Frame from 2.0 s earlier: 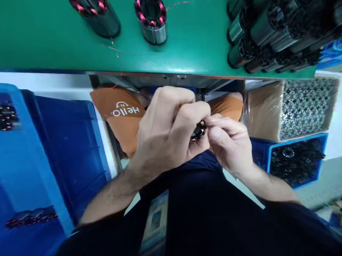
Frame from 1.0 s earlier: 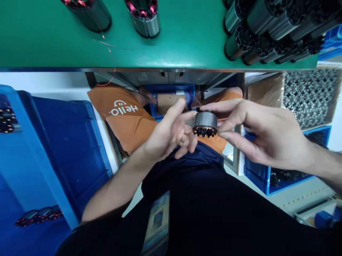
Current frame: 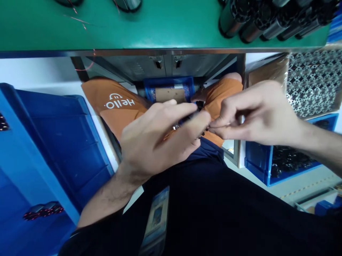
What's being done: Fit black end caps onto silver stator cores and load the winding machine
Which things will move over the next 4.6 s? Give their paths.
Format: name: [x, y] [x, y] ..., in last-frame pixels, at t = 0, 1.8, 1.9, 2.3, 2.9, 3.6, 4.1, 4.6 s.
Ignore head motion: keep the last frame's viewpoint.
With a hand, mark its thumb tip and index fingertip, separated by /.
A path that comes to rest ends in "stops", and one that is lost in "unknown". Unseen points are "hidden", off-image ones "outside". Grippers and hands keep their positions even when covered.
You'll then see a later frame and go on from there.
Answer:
copper-wound stator: hidden hidden hidden hidden hidden hidden [292, 40] [246, 67]
right hand: [206, 143]/[216, 139] [213, 147]/[219, 142] [211, 152]/[223, 143] [220, 131]/[223, 126] [172, 177]/[170, 169] unknown

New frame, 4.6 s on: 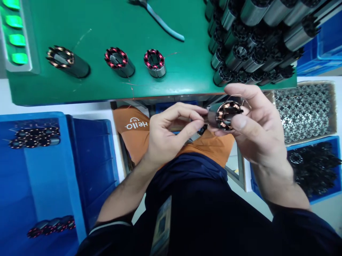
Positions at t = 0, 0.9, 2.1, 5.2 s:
copper-wound stator: [226, 115] [214, 129] [205, 132] [203, 142]
left hand: [210, 119]/[202, 121] [208, 142]/[196, 112] [227, 145]/[210, 118] [209, 147]/[213, 144]
right hand: [225, 119]/[225, 91] [209, 138]/[219, 91] [218, 139]/[222, 137] [227, 159]/[238, 148]

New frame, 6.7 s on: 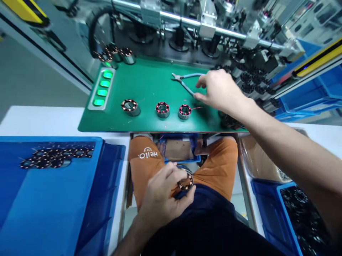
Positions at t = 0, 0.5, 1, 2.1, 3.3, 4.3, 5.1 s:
copper-wound stator: [185, 181] [158, 178] [142, 174] [178, 168] [184, 158] [67, 172] hidden
blue-handled wire cutters: [186, 81] [188, 87] [191, 163] [200, 170] [199, 167] [188, 172] [183, 183]
left hand: [186, 181]/[188, 180] [158, 180]/[161, 184] [155, 171]/[146, 179] [188, 165]/[181, 171] [189, 159]/[185, 162] [81, 167]/[73, 170] [142, 117]/[135, 112]
right hand: [197, 96]/[197, 93] [195, 103]/[189, 81] [205, 168]/[183, 159] [204, 181]/[187, 169] [196, 170]/[190, 156] [192, 182]/[187, 167] [188, 191]/[177, 176]

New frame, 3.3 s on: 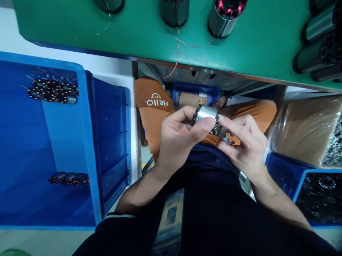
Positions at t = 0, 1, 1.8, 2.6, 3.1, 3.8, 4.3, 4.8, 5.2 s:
copper-wound stator: [111, 4] [111, 4] outside [191, 129] [187, 131] [198, 116] [206, 118] [134, 126] [66, 115]
copper-wound stator: [206, 117] [72, 107] hidden hidden hidden hidden hidden hidden hidden
blue-handled wire cutters: [226, 137] [200, 132] [195, 144] [231, 144] [224, 143] [219, 137] [222, 138] [218, 123] [203, 130]
left hand: [218, 122]/[203, 123] [84, 104]/[77, 105] [127, 7]/outside [224, 141]/[213, 136] [220, 149]/[200, 139] [210, 117]/[198, 122] [223, 122]/[208, 125] [129, 131]/[138, 126] [70, 119]/[66, 119]
right hand: [215, 135]/[212, 116] [202, 142]/[200, 127] [197, 152]/[188, 135] [223, 153]/[210, 125] [219, 150]/[202, 129] [216, 136]/[212, 114] [215, 135]/[214, 115] [215, 133]/[213, 113] [204, 136]/[199, 122]

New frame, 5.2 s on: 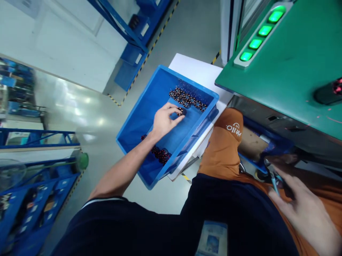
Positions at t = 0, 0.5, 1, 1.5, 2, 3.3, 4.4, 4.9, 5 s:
copper-wound stator: [182, 112] [189, 109] hidden hidden hidden hidden hidden hidden hidden
red-wound stator: [329, 92] [329, 92] [329, 92] [340, 178] [310, 197] [333, 186] [184, 130] [159, 142] [159, 144]
blue-handled wire cutters: [274, 179] [266, 179] [261, 180] [318, 220] [339, 235] [318, 208] [290, 180] [285, 178] [284, 177]
left hand: [184, 116]/[181, 115] [192, 113]/[191, 109] [330, 111]/outside outside [334, 218]/[331, 218] outside/[327, 193] [194, 139]/[179, 133] [158, 146]/[164, 143] [157, 148]/[164, 145]
right hand: [268, 185]/[268, 168] [259, 184]/[262, 170] [259, 187]/[257, 164] [305, 224]/[304, 197] [315, 234]/[317, 197] [300, 200]/[325, 183] [274, 188]/[298, 165] unknown

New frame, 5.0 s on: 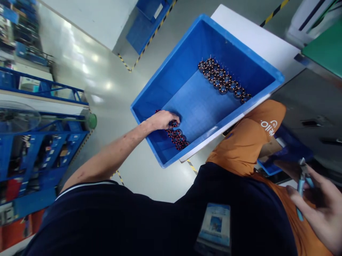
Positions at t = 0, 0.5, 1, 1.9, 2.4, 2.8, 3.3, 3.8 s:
blue-handled wire cutters: [318, 194] [319, 192] [317, 213] outside outside outside outside outside
left hand: [171, 127]/[178, 125] [177, 120]/[184, 114] outside outside outside outside outside outside

